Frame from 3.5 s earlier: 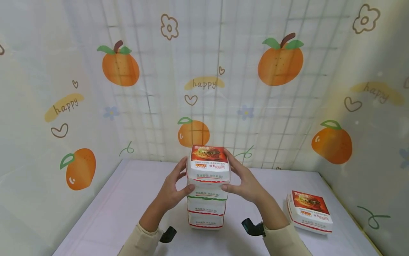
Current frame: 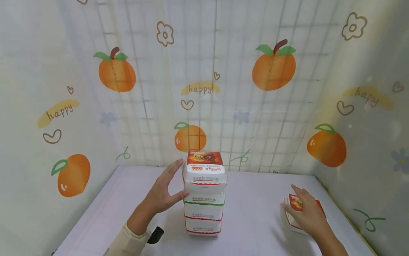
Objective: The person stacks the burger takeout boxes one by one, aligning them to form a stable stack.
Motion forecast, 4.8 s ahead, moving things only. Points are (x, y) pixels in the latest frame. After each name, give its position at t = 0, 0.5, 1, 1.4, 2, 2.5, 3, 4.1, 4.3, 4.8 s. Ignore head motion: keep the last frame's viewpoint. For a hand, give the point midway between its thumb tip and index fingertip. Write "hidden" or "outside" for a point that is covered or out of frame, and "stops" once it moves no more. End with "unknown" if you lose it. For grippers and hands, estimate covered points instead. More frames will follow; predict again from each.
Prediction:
red and white burger box: (305, 214) (305, 214) (298, 213) (293, 211) (292, 210) (293, 211) (293, 210) (283, 185) (281, 178) (271, 163)
left hand: (200, 173) (202, 171) (207, 170) stops
right hand: (295, 191) (314, 198) (305, 206) (307, 205) (305, 207) (305, 208) (307, 206) (300, 183) (299, 176) (290, 162)

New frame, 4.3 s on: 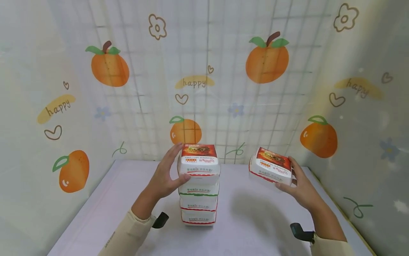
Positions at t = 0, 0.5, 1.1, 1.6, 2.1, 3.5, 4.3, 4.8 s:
red and white burger box: (271, 167) (261, 153) (247, 138) (232, 134) (220, 133) (201, 137) (198, 140) (198, 140)
left hand: (200, 158) (201, 157) (202, 157) (203, 154) (204, 149) (196, 141) (194, 143) (194, 143)
right hand: (291, 167) (282, 153) (269, 137) (255, 133) (244, 131) (226, 134) (222, 136) (223, 139)

